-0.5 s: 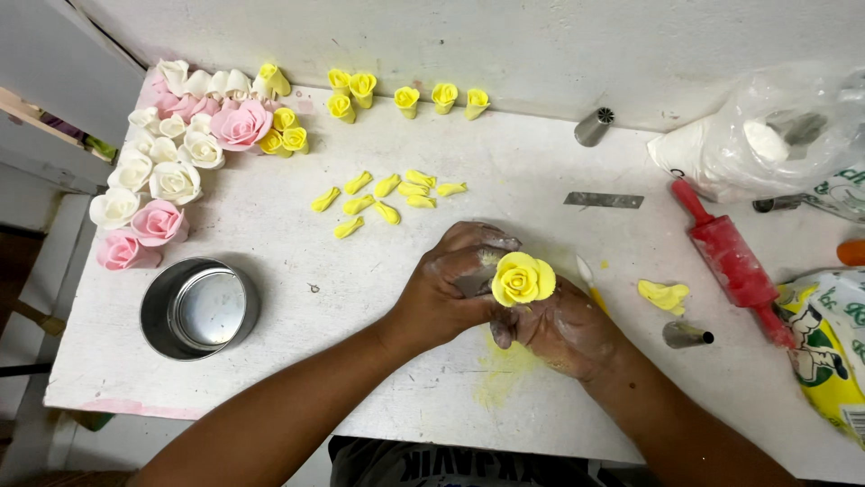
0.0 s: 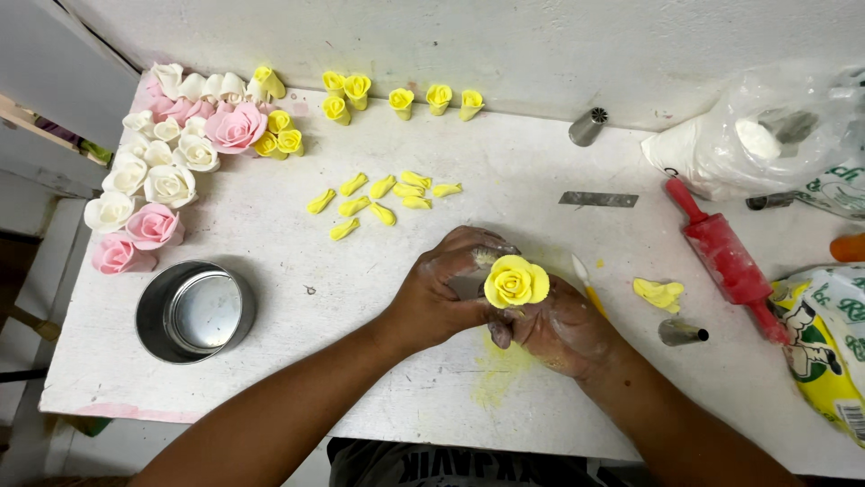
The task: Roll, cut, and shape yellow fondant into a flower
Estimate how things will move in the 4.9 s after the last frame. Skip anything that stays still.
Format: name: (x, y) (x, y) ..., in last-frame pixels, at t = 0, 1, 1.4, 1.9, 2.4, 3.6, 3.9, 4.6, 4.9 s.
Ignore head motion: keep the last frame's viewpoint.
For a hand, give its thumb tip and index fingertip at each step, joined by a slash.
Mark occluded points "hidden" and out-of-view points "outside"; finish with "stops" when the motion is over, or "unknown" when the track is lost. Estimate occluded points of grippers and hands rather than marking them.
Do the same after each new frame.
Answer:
yellow fondant rose: (514, 283) (511, 266) (501, 247) (517, 262) (510, 260) (552, 177) (544, 179) stops
left hand: (517, 305)/(513, 268) (509, 289)/(500, 264) (498, 267)/(487, 249) (512, 284)/(498, 265) (510, 288)/(495, 259) (537, 204)/(536, 168) (532, 210)/(533, 166) (529, 208)/(525, 158) (526, 213)/(524, 165)
right hand: (521, 289)/(503, 297) (525, 275)/(502, 281) (534, 263)/(501, 270) (531, 271)/(508, 283) (528, 273)/(511, 277) (611, 165)/(601, 142) (599, 172)/(593, 146) (582, 201)/(573, 163) (566, 206)/(555, 173)

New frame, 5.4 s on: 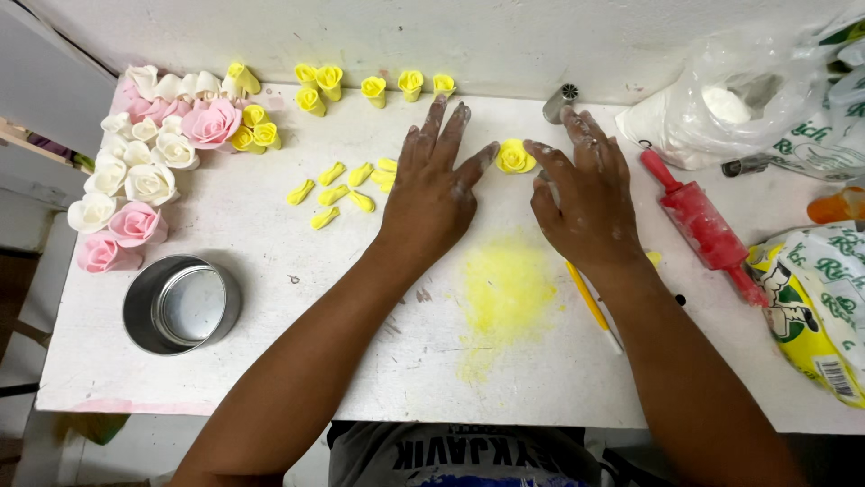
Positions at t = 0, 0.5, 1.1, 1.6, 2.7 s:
flat yellow fondant scrap: (654, 257) (654, 257) (654, 257) (654, 257) (495, 335)
left hand: (460, 183)/(491, 151) (462, 184)/(494, 150) (466, 185)/(496, 151) (491, 187)/(506, 148) (513, 335)/(507, 314)
right hand: (543, 180)/(530, 148) (532, 181)/(529, 141) (515, 178)/(522, 138) (678, 158)/(709, 114) (481, 278)/(462, 212)

